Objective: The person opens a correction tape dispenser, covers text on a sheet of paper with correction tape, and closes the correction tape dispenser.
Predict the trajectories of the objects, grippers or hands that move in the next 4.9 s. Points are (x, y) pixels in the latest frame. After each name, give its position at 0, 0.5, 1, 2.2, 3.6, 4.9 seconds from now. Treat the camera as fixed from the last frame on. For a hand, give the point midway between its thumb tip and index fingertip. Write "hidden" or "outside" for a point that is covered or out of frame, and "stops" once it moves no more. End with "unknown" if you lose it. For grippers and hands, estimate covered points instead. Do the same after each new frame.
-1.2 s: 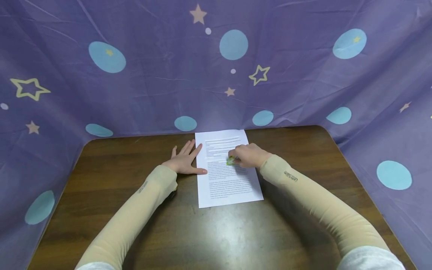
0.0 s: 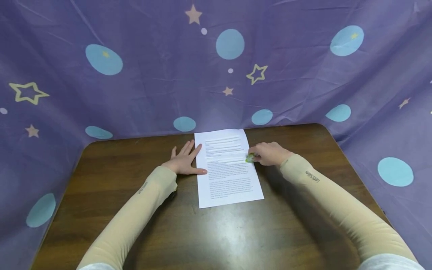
green correction tape dispenser: (250, 158) (251, 158) (241, 158) (211, 164) (224, 163) (239, 161)
right hand: (248, 159) (250, 159) (238, 160) (208, 165) (222, 165) (239, 162)

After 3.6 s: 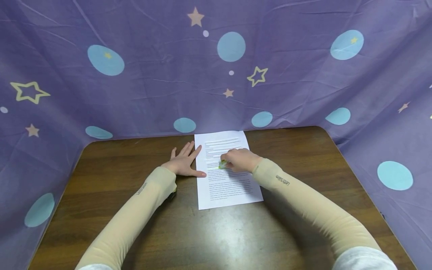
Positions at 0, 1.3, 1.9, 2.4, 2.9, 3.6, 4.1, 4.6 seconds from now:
green correction tape dispenser: (223, 164) (239, 163) (250, 162) (251, 161) (241, 165) (234, 167) (239, 166) (247, 164)
right hand: (222, 166) (239, 164) (249, 163) (249, 162) (238, 167) (232, 167) (237, 167) (246, 166)

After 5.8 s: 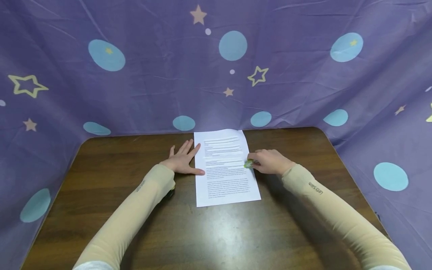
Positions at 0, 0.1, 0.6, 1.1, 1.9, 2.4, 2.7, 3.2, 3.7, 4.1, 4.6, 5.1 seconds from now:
green correction tape dispenser: (249, 164) (246, 164) (228, 164) (211, 168) (212, 169) (217, 168) (221, 168) (228, 167) (235, 167) (241, 166) (249, 165) (249, 165)
right hand: (246, 165) (243, 165) (226, 166) (210, 169) (211, 170) (217, 170) (221, 169) (229, 168) (235, 167) (240, 166) (247, 166) (248, 166)

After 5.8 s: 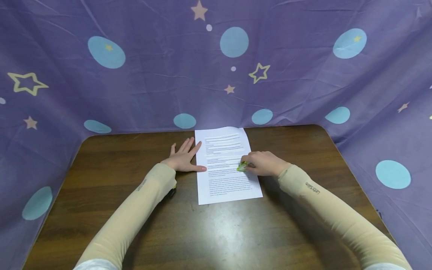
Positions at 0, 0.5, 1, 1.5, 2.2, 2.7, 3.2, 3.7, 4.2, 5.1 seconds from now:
green correction tape dispenser: (242, 167) (235, 167) (234, 167) (233, 168) (240, 167) (250, 165) (252, 166) (240, 168) (219, 170) (212, 172)
right hand: (239, 168) (232, 169) (231, 170) (233, 169) (240, 168) (250, 167) (252, 167) (239, 168) (218, 171) (210, 173)

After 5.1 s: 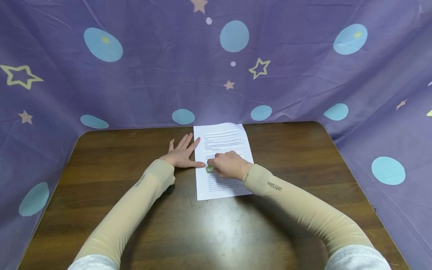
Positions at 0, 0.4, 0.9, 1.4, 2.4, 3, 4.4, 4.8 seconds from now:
green correction tape dispenser: (211, 168) (213, 168) (221, 167) (229, 166) (246, 164) (251, 164) (226, 169) (214, 171)
right hand: (209, 169) (213, 169) (221, 169) (229, 168) (245, 165) (250, 165) (224, 170) (211, 171)

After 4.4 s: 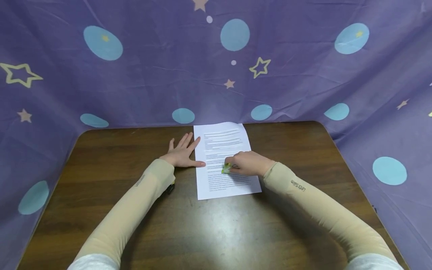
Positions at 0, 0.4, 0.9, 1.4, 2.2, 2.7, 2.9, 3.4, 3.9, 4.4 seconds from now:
green correction tape dispenser: (226, 169) (214, 170) (212, 170) (212, 169) (224, 168) (230, 167) (232, 167) (234, 168) stops
right hand: (224, 170) (211, 171) (210, 171) (213, 170) (224, 170) (231, 168) (233, 168) (233, 168) (234, 167) (236, 171)

